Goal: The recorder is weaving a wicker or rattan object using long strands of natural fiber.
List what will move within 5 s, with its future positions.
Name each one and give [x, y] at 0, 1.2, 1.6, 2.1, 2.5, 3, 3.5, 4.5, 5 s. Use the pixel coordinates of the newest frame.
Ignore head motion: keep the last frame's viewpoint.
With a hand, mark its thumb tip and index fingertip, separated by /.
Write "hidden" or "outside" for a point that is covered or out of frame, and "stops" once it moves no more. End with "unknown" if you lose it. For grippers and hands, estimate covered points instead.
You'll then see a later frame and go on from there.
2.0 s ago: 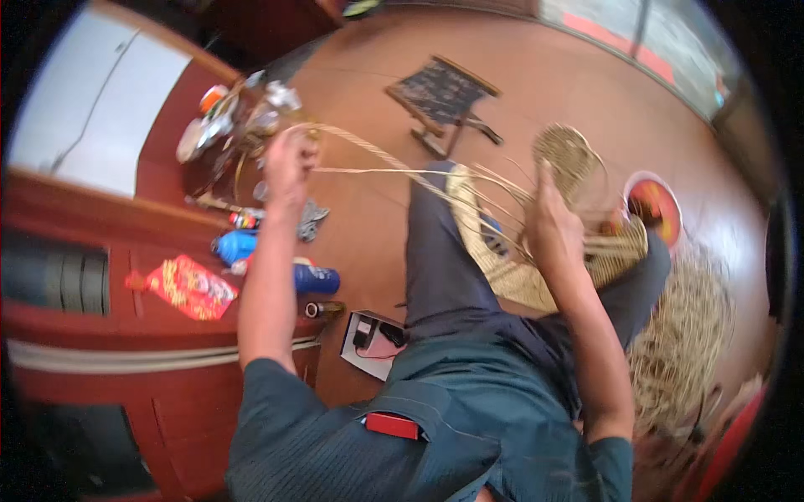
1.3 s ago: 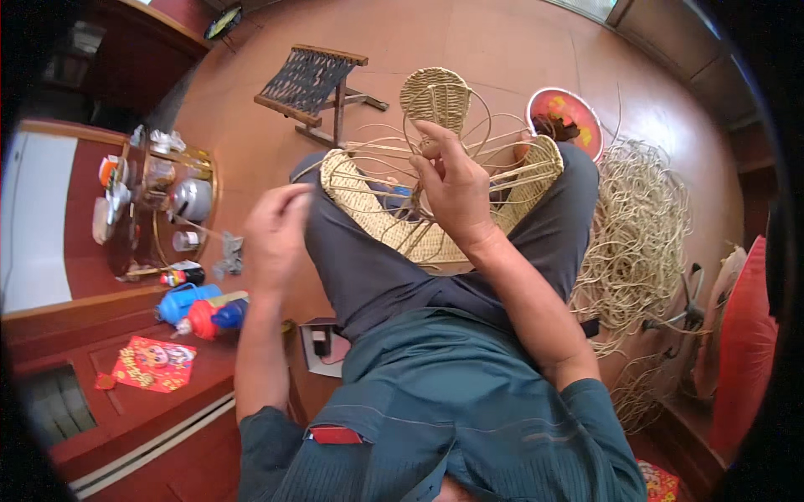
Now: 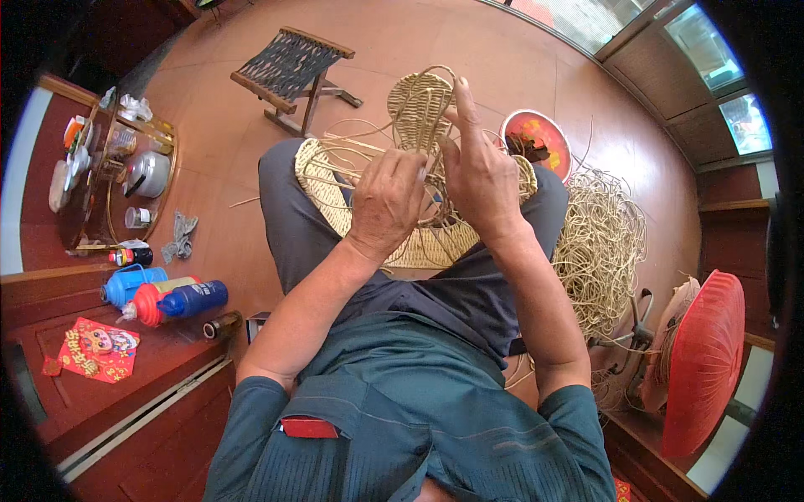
long wicker weaving strand: [440, 73] [467, 120] [488, 124] [487, 129] [506, 222] [559, 242] [506, 238] [526, 216] [506, 158]
left hand: [420, 169]/[420, 158] [442, 174]/[441, 166] [446, 181]/[443, 174] [448, 188]/[440, 180] [445, 187]/[450, 180] [448, 186]/[448, 179] [433, 179]/[436, 171] [441, 188]/[434, 181] [447, 181]/[449, 163]
right hand: [447, 141]/[461, 85] [637, 175]/[643, 149] [489, 183]/[506, 141] [469, 179]/[498, 140] [556, 208]/[558, 183] [645, 300]/[647, 299] [610, 298]/[610, 295] [453, 179]/[458, 166] [526, 190]/[517, 184]

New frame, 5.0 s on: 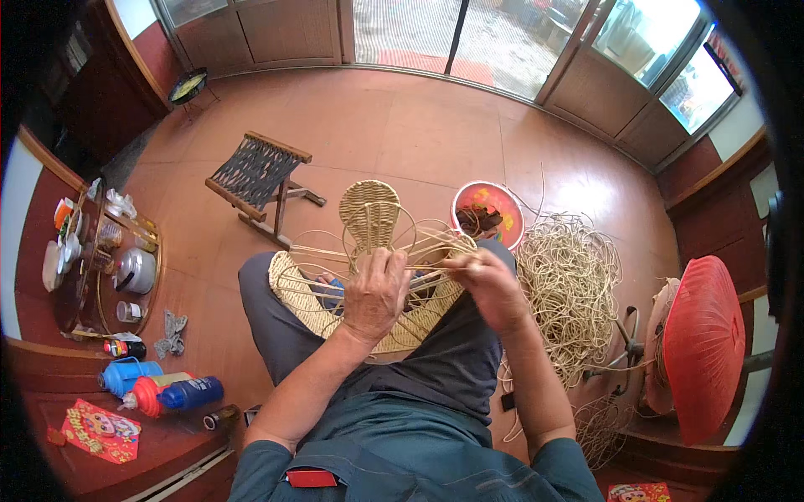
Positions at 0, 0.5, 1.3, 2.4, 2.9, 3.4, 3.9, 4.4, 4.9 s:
long wicker weaving strand: [452, 241] [514, 309] [465, 278] [470, 265] [461, 274] [460, 277] [441, 270] [449, 278] [452, 277]
left hand: [404, 272]/[403, 257] [410, 274]/[410, 267] [392, 253]/[391, 248] [398, 251]/[407, 231] [370, 265]/[376, 247] [332, 269]/[338, 251] [315, 252]/[324, 240] [369, 203]/[382, 207] [387, 219]/[399, 215]
right hand: [475, 265]/[467, 261] [628, 328]/[628, 333] [401, 307]/[406, 268] [387, 284]/[393, 273] [392, 285]/[393, 260] [391, 300]/[377, 272] [391, 296]/[376, 268] [378, 304]/[378, 266] [375, 304]/[377, 262]

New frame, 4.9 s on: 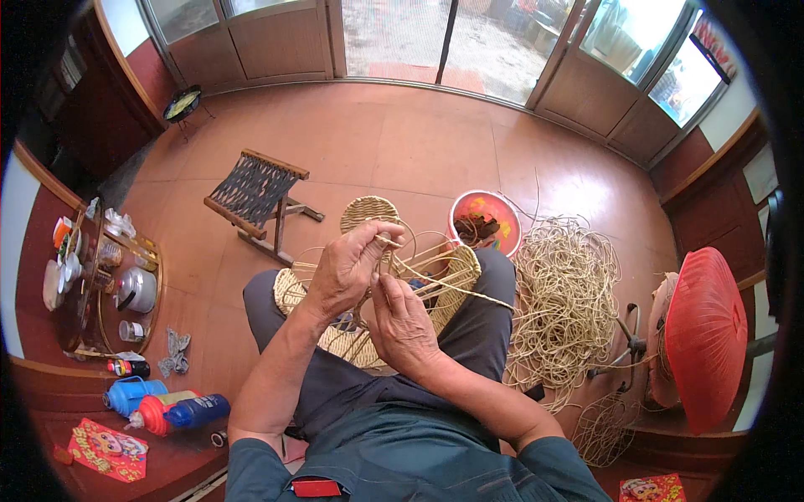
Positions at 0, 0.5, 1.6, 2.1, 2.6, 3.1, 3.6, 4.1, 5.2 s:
long wicker weaving strand: [452, 287] [455, 286] [443, 289] [265, 307] [227, 322] [201, 348] [266, 312] [310, 273] [448, 333]
left hand: [386, 235]/[397, 229] [373, 253]/[366, 242] [291, 305]/[286, 286] [190, 314]/[186, 304] [125, 334]/[123, 332] [95, 373]/[98, 374] [198, 320]/[209, 324] [355, 295]/[351, 274] [351, 325]/[355, 322]
right hand: [378, 317]/[378, 276] [375, 318]/[378, 278] [373, 304]/[365, 280] [360, 294]/[358, 279] [355, 292]/[361, 280] [357, 287]/[349, 248] [349, 273]/[328, 235] [360, 267]/[363, 242] [603, 309]/[611, 309]

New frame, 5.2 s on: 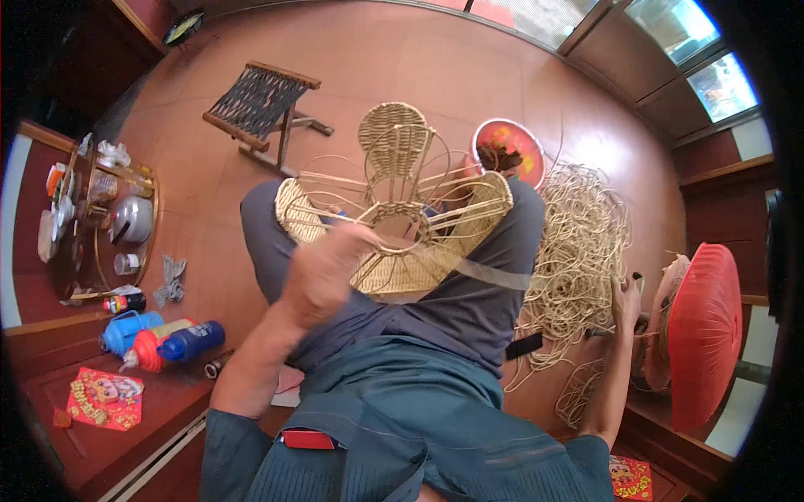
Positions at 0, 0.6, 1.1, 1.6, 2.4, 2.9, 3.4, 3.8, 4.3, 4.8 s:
long wicker weaving strand: [471, 266] [202, 249] [172, 251] [301, 208] [383, 176] [399, 145] [392, 162] [403, 158] [461, 207] [449, 146]
left hand: [362, 247]/[367, 244] [93, 253]/[101, 255] [58, 264]/[62, 270] [177, 206]/[189, 209] [385, 206]/[390, 195] [392, 195]/[391, 188] [391, 204]/[389, 197] [391, 203]/[393, 193] [403, 208]/[406, 198] [422, 206]/[421, 197]
right hand: [617, 272]/[623, 275] [380, 208]/[384, 201] [360, 207]/[368, 197] [354, 195]/[347, 137] [431, 189]/[421, 179] [413, 176]/[413, 123] [404, 171]/[403, 102] [410, 175]/[409, 124] [496, 219]/[496, 186] [505, 210]/[510, 176]

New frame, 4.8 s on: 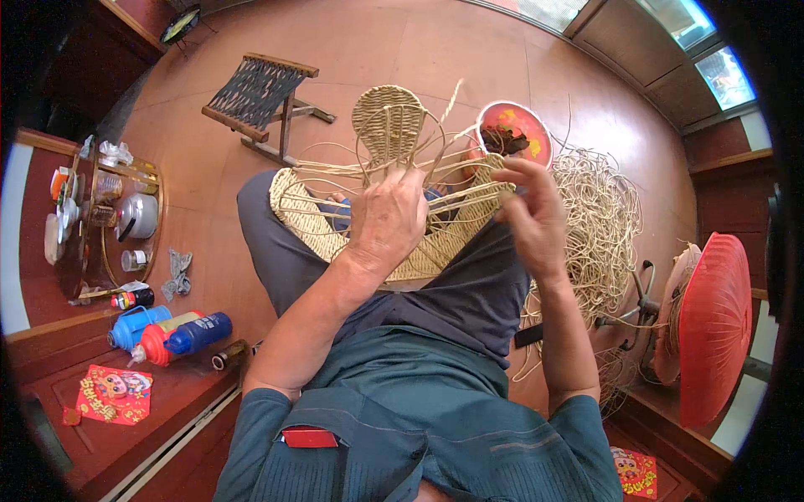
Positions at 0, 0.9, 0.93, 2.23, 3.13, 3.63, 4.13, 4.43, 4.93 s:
long wicker weaving strand: [446, 125] [458, 131] [459, 131] [488, 201] [510, 197] [506, 175] [505, 167] [482, 185] [542, 219]
left hand: [420, 189]/[418, 180] [421, 194]/[424, 185] [421, 194]/[424, 186] [425, 186]/[423, 179] [414, 198]/[417, 178] [413, 197]/[415, 183] [417, 195]/[418, 180] [438, 198]/[439, 186] [417, 184]/[411, 182]
right hand: [507, 192]/[512, 156] [456, 196]/[470, 155] [457, 194]/[473, 152] [658, 259]/[650, 261] [450, 195]/[451, 158] [424, 143]/[443, 107] [445, 165]/[458, 120] [509, 202]/[508, 167] [656, 264]/[654, 261]

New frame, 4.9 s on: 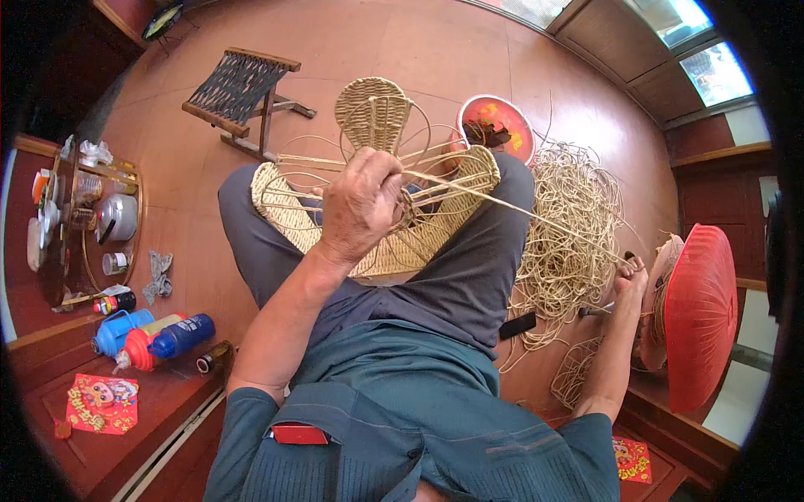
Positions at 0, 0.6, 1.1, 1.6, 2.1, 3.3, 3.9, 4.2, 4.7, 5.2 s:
long wicker weaving strand: [521, 211] [467, 196] [476, 180] [468, 185] [448, 181] [453, 201] [457, 200] [281, 176] [169, 244] [240, 215]
left hand: [402, 176]/[396, 173] [384, 152]/[380, 148] [390, 151]/[401, 131] [398, 162]/[405, 143] [333, 177]/[335, 150] [380, 136]/[374, 130] [338, 169]/[335, 133] [206, 172]/[214, 160] [86, 265]/[92, 267] [130, 257]/[146, 253]
right hand: [636, 254]/[634, 251] [413, 210]/[413, 172] [389, 200]/[394, 172] [390, 196]/[394, 172] [385, 206]/[376, 175] [380, 208]/[372, 167] [383, 204]/[375, 168] [363, 191]/[359, 172] [346, 173]/[345, 137] [332, 168]/[312, 126]

